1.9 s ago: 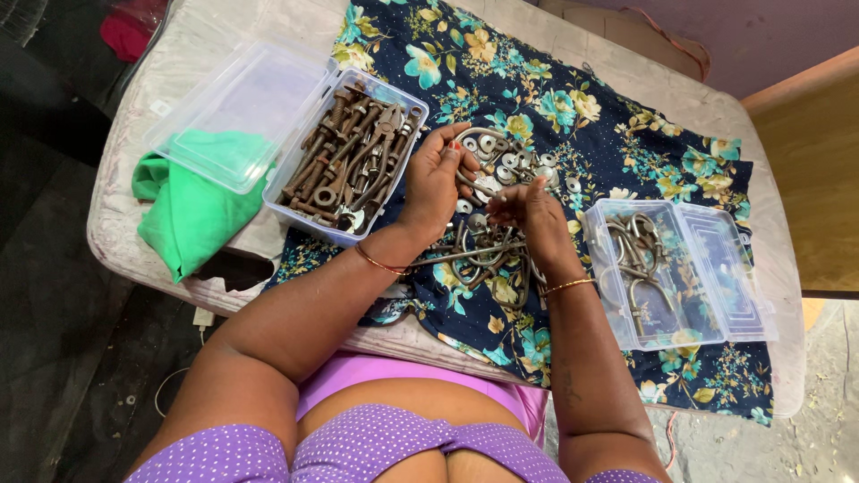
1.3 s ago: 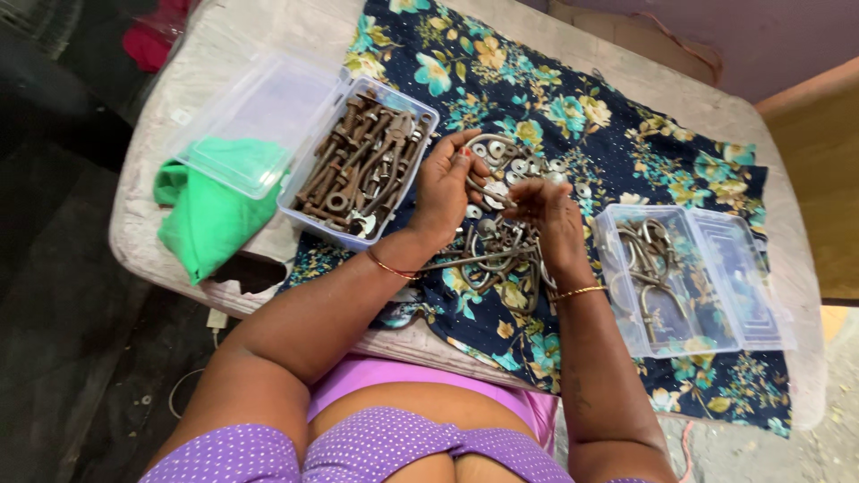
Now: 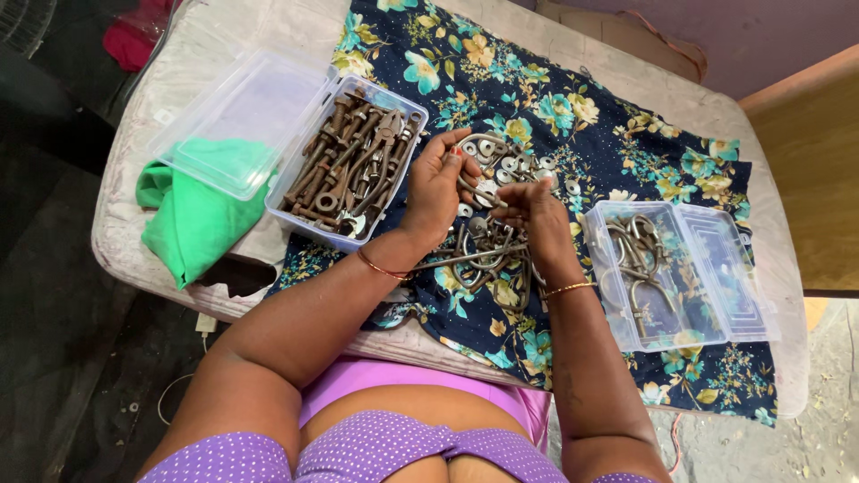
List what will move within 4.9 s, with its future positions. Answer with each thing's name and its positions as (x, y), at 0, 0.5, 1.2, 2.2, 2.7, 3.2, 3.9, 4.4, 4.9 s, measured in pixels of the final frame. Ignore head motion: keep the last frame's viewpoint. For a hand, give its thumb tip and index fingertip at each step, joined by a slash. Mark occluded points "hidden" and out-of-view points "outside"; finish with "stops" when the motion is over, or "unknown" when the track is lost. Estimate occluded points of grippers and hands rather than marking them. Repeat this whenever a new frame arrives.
steel hook bolt: (470, 165) (469, 167) (470, 168) (473, 172) (531, 189) (665, 286) (640, 284) (637, 293) (639, 293)
left hand: (457, 151)/(471, 133) (457, 151)/(471, 135) (457, 152)/(472, 137) (459, 154)/(472, 138) (492, 165)/(499, 152) (495, 169)/(502, 167) (498, 172)/(502, 173) (497, 174)/(500, 173) (492, 178)/(497, 170)
right hand: (550, 179)/(501, 197) (559, 185)/(499, 202) (547, 187)/(494, 204) (492, 211)/(496, 192) (564, 214)/(566, 199) (690, 307)/(693, 295) (661, 293)/(663, 284) (660, 329)/(655, 321) (640, 331)/(642, 321)

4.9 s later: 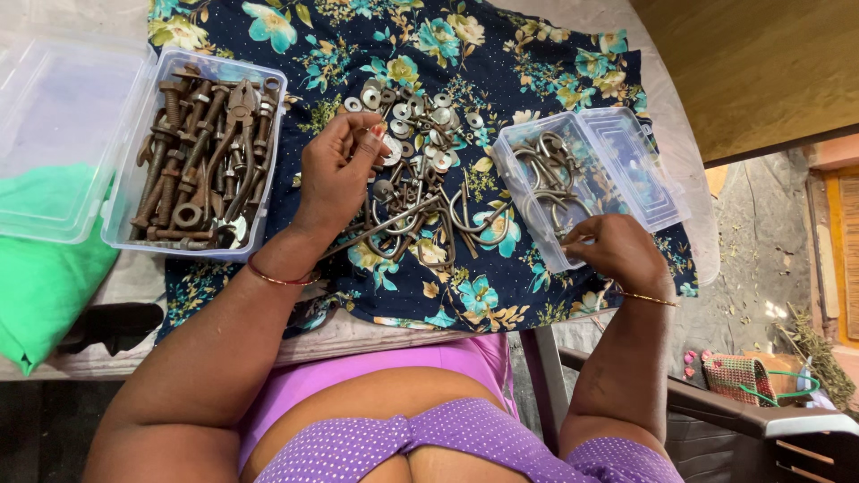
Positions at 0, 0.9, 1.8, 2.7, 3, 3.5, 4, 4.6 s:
steel hook bolt: hidden hidden (397, 189) (431, 143) (439, 126) stops
left hand: (376, 134)/(381, 122) (365, 124)/(367, 114) (383, 156)/(375, 146) (394, 167)/(406, 163) (404, 171)/(403, 169) (403, 166)/(404, 165) (406, 173)/(391, 170) (405, 162)/(397, 181)
right hand: (567, 252)/(567, 241) (399, 214)/(390, 206) (407, 193)/(401, 188) (461, 126)/(450, 127) (464, 106)/(455, 112) stops

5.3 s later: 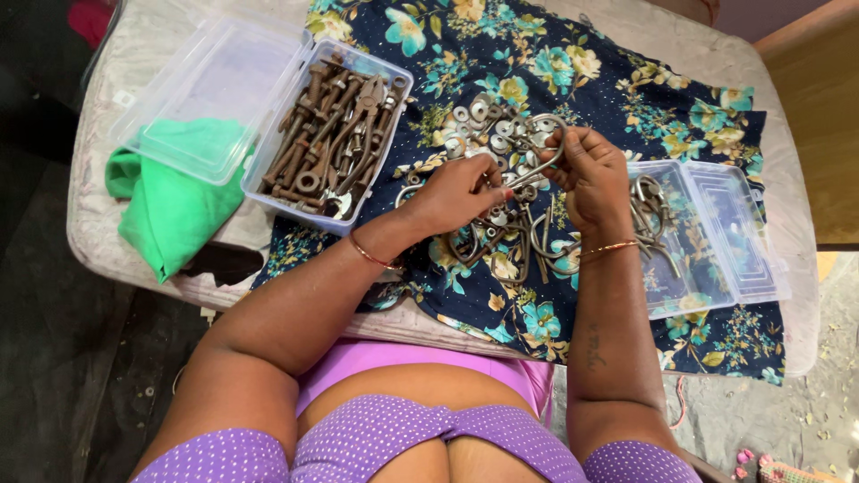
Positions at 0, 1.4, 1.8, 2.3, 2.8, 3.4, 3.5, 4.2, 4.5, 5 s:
steel hook bolt: (545, 150) (625, 134) (627, 219) (623, 211) (636, 202) hidden hidden hidden hidden hidden
left hand: (506, 192)/(492, 189) (500, 192)/(500, 179) (502, 191)/(499, 178) (504, 189)/(501, 177) (509, 186)/(507, 176) (501, 185)/(500, 170) (498, 184)/(496, 170) (500, 189)/(495, 170) (499, 182)/(491, 161) (507, 192)/(487, 166)
right hand: (573, 132)/(559, 137) (627, 160)/(642, 120) (651, 230)/(654, 220) (632, 232)/(635, 221) (625, 230)/(637, 219) (582, 188)/(585, 173) (574, 174)/(573, 160) (503, 203)/(503, 181) (505, 200)/(503, 183) (526, 213)/(535, 205)

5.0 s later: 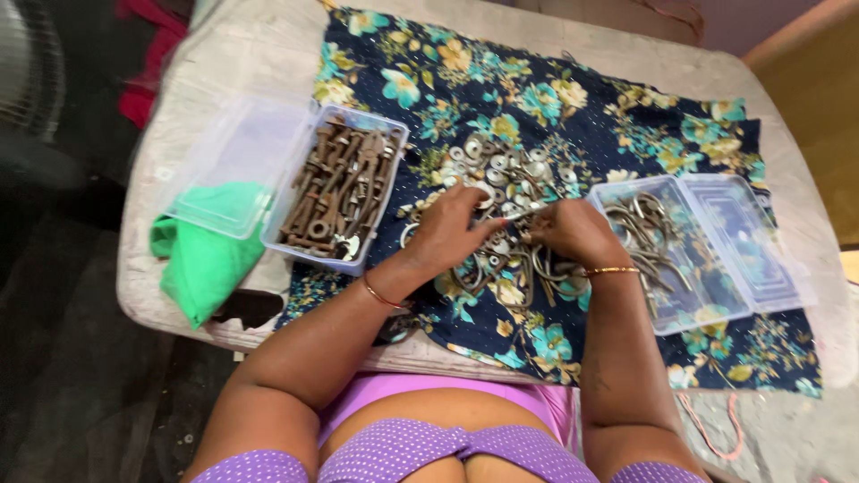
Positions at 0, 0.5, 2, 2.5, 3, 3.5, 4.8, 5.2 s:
steel hook bolt: hidden hidden (500, 195) (484, 185) (482, 191) (479, 187) (485, 212) (483, 212)
left hand: (504, 223)/(484, 200) (467, 266)/(389, 171) (483, 203)/(491, 187) (475, 192)/(482, 179) (476, 194)/(482, 183) (471, 188)/(478, 179) (480, 211)/(487, 198) (478, 211)/(485, 198)
right hand: (528, 240)/(538, 231) (541, 241)/(535, 236) (546, 193)/(549, 189) (535, 229)/(524, 222) (521, 231)/(522, 227) (531, 198)/(533, 209) (553, 223)/(553, 218) (640, 225)/(639, 216)

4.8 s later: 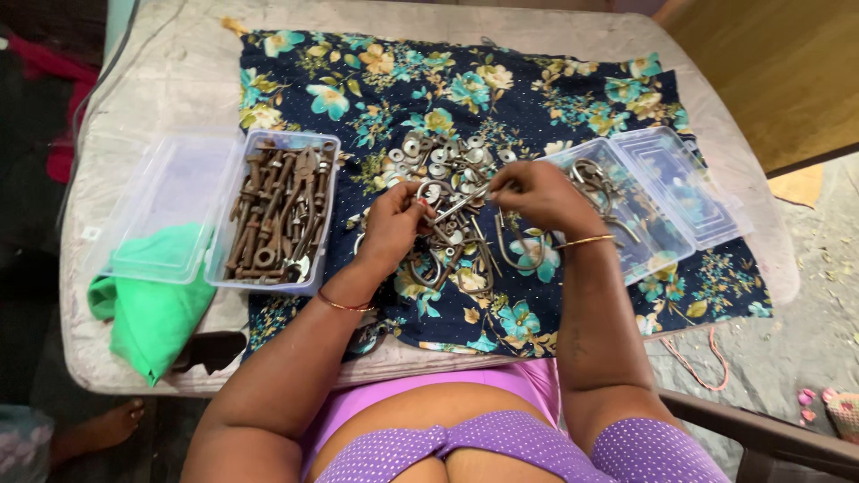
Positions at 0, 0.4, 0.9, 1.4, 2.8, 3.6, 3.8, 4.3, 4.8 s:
thin J-shaped metal hook: (513, 255) (513, 255) (513, 255) (513, 255) (501, 256) (625, 193) (644, 212) (620, 218) (631, 219)
right hand: (494, 199)/(494, 193) (578, 182)/(576, 173) (580, 186)/(582, 183) (491, 221)/(505, 215) (483, 220)/(486, 212) (644, 166)/(640, 152) (638, 185)/(637, 178) (609, 225)/(602, 221) (618, 240)/(620, 230)

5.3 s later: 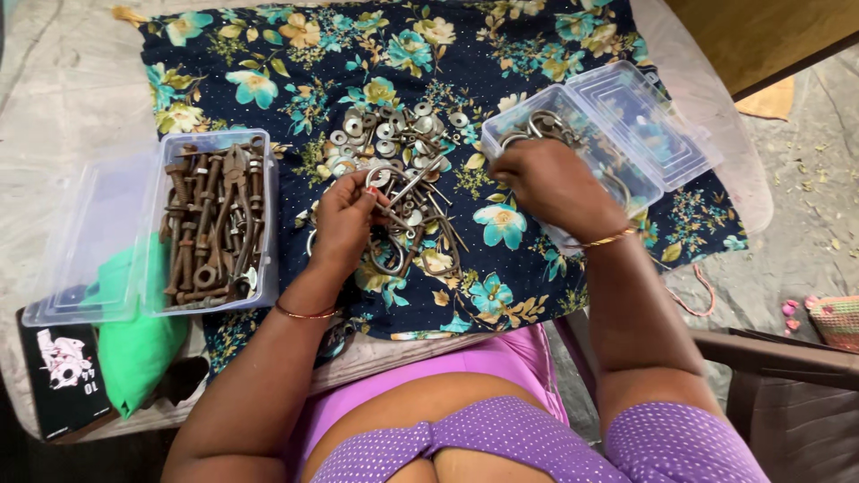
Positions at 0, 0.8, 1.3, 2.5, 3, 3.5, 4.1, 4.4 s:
steel hook bolt: (380, 190) (357, 197) (344, 191) (353, 193) (352, 192) (354, 191) (353, 187) (368, 181)
left hand: (373, 190)/(380, 175) (343, 184)/(355, 176) (330, 180)/(345, 173) (338, 180)/(347, 168) (339, 178)/(347, 174) (342, 176)/(351, 171) (344, 174)/(351, 163) (355, 174)/(360, 162)
right hand: (498, 177)/(492, 173) (432, 174)/(426, 175) (425, 196)/(426, 186) (443, 211)/(456, 206) (504, 194)/(501, 188) (602, 155)/(601, 147) (541, 146)/(541, 135) (445, 177)/(431, 167)

